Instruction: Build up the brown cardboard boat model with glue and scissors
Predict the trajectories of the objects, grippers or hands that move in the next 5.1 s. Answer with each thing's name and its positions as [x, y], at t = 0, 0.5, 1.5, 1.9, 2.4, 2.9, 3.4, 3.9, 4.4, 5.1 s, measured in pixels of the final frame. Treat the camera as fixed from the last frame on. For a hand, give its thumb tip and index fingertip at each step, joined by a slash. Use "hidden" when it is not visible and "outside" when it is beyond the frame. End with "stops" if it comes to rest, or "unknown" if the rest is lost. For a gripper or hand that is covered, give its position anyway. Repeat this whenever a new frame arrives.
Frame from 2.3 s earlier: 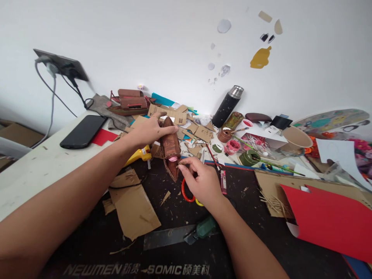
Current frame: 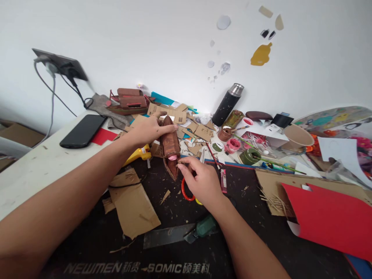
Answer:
brown cardboard boat model: [170, 146] [170, 146] [170, 147] [170, 147] [170, 147] [170, 147] [169, 145] [169, 145] [166, 140] [160, 132]
left hand: [178, 127]/[169, 117] [179, 127]/[171, 117] [179, 128]/[174, 125] stops
right hand: [180, 164]/[178, 163] [179, 165]/[178, 164] [183, 163]/[177, 154] [183, 163]/[177, 155] [183, 164]/[176, 156] [183, 165]/[176, 156] [183, 164]/[178, 152] [183, 165]/[176, 154] [195, 157]/[188, 160] [195, 158]/[194, 170]

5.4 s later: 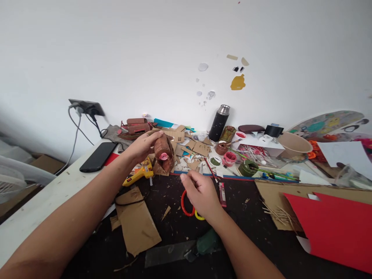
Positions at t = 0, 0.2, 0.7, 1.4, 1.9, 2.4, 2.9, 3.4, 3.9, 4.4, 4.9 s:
brown cardboard boat model: [163, 150] [166, 150] [176, 156] [165, 145] [146, 133] [132, 123] [155, 138] [176, 155] [175, 154] [137, 124] [151, 134]
left hand: [166, 132]/[166, 135] [165, 128]/[165, 132] [171, 130]/[168, 128] [162, 126]/[160, 127] [142, 115]/[144, 118] [124, 106]/[131, 113] [152, 119]/[153, 122] [171, 132]/[171, 130] [169, 131]/[168, 129] [126, 106]/[139, 112] [146, 117]/[149, 121]
right hand: [181, 175]/[189, 189] [173, 180]/[176, 180] [168, 183]/[170, 189] [165, 193]/[169, 207] [151, 230]/[164, 236] [209, 155]/[214, 175] [161, 201]/[162, 183] [174, 178]/[169, 184] [173, 180]/[175, 193] [208, 156]/[210, 171] [158, 205]/[164, 212]

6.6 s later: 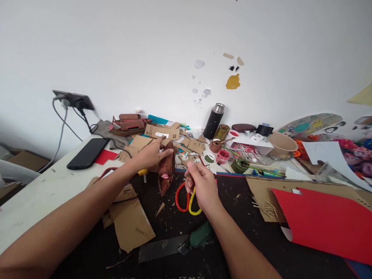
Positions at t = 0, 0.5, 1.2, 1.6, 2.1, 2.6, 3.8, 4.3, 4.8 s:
left hand: [174, 149]/[169, 139] [172, 147]/[166, 135] [185, 168]/[189, 156] [187, 162]/[187, 164] [125, 116]/[115, 125] [93, 132]/[74, 140] unknown
right hand: [188, 160]/[187, 176] [187, 160]/[187, 177] [189, 160]/[186, 170] [193, 159]/[188, 174] [202, 154]/[195, 165] [197, 157]/[192, 166] [208, 152]/[206, 165] [200, 154]/[195, 164] [199, 155]/[195, 166]

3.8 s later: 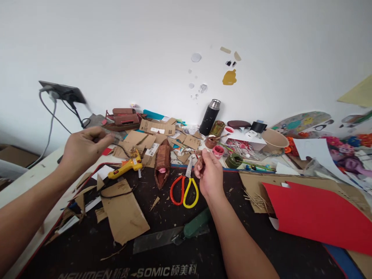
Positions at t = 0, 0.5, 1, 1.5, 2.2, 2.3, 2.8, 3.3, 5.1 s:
right hand: [202, 147]/[200, 160] [195, 149]/[189, 159] [194, 150]/[190, 161] [185, 153]/[182, 163] [203, 140]/[200, 151] [205, 143]/[202, 154] [205, 144]/[199, 153] [219, 139]/[213, 150] [207, 144]/[202, 154]

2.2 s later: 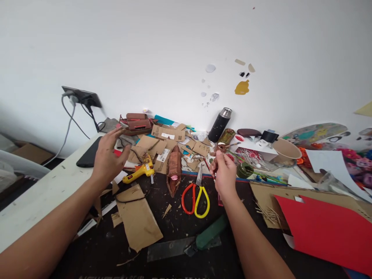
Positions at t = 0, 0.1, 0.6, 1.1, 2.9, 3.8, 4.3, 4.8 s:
left hand: [130, 144]/[127, 129] [131, 144]/[128, 129] [137, 141]/[128, 124] [160, 141]/[156, 123] unknown
right hand: [217, 150]/[213, 160] [219, 153]/[215, 163] [218, 153]/[212, 162] [232, 149]/[225, 159] [220, 153]/[214, 162] [237, 149]/[230, 159] [194, 169]/[193, 175] [193, 169]/[193, 175]

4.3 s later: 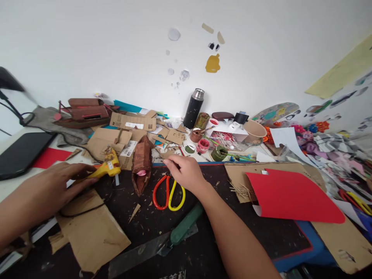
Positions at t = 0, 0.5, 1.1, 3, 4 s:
right hand: [165, 160]/[166, 167] [163, 161]/[166, 166] [160, 163]/[164, 166] [190, 140]/[186, 151] [168, 206]/[168, 212]

